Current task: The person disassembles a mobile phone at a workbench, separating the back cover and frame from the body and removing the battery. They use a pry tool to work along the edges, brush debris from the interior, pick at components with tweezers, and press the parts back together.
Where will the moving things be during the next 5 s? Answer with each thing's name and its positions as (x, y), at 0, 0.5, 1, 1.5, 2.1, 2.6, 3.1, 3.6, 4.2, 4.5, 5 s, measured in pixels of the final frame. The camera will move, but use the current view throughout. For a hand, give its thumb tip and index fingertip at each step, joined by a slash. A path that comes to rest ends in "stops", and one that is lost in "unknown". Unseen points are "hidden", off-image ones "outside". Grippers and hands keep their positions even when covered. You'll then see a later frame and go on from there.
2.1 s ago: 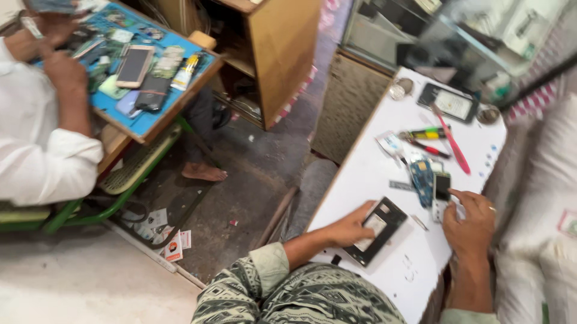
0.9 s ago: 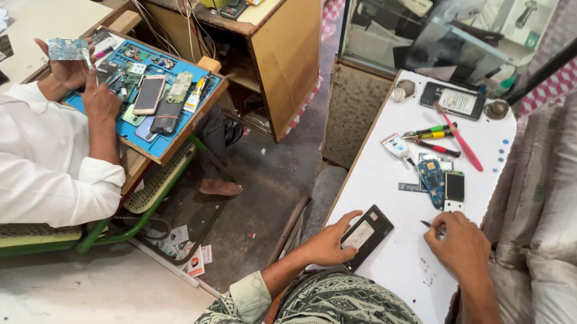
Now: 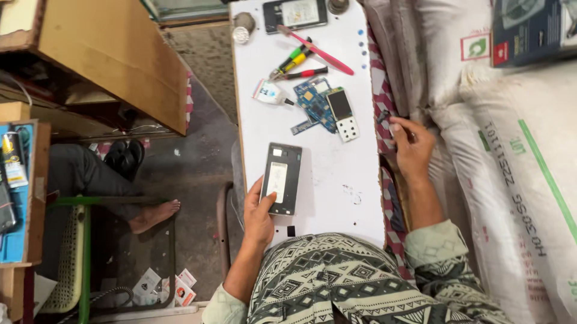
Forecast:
black smartphone with white label: (281, 178) (288, 176) (291, 174) (297, 177) (298, 174) (298, 169) (298, 169) (303, 182) (306, 185) stops
small metal pry blade: (385, 117) (380, 134) (386, 123) (388, 120) (390, 116) (387, 117) (338, 150) (342, 155) (334, 163) stops
left hand: (273, 195)/(271, 175) (280, 186)/(277, 170) (291, 186)/(277, 162) (302, 189)/(278, 155) (303, 184)/(279, 149) (303, 179)/(284, 145) (300, 177)/(281, 143) (308, 189)/(289, 143) (311, 192)/(289, 145) stops
right hand: (394, 122)/(390, 116) (376, 120)/(375, 117) (393, 111)/(387, 109) (387, 109)/(387, 108) (380, 108)/(379, 105) (390, 105)/(390, 100) (328, 151)/(327, 142) (336, 154)/(339, 147) (328, 166)/(328, 159) stops

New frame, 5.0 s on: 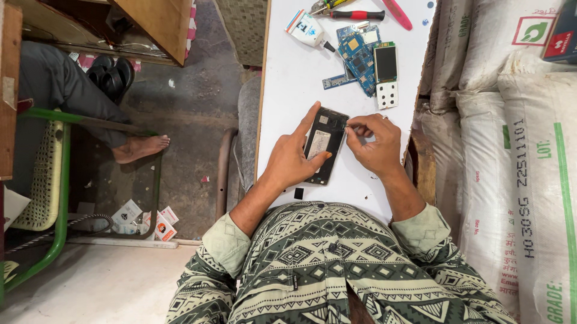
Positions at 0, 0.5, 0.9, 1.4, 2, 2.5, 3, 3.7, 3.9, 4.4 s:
right hand: (348, 130)/(350, 123) (347, 129)/(349, 116) (348, 126)/(351, 107) (347, 128)/(348, 113) (348, 127)/(349, 117) (348, 127)/(350, 117) (350, 127)/(352, 118) (351, 127)/(353, 117) (355, 121)/(358, 114) (350, 127)/(352, 121)

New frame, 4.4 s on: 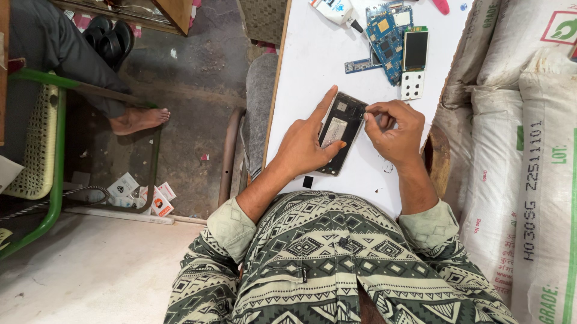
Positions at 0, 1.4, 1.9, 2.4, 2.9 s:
black smartphone with white label: (340, 133) (340, 134) (331, 127) (331, 109) (350, 131)
small metal pry blade: (368, 112) (373, 107) (383, 114) (378, 126) hidden
left hand: (338, 145)/(330, 83) (339, 146)/(332, 83) (328, 126)/(304, 85) (330, 118)/(322, 101) (327, 134)/(335, 127)
right hand: (366, 115)/(369, 108) (372, 109)/(375, 103) (383, 109)/(389, 108) (363, 122)/(360, 121) (387, 125)/(385, 118)

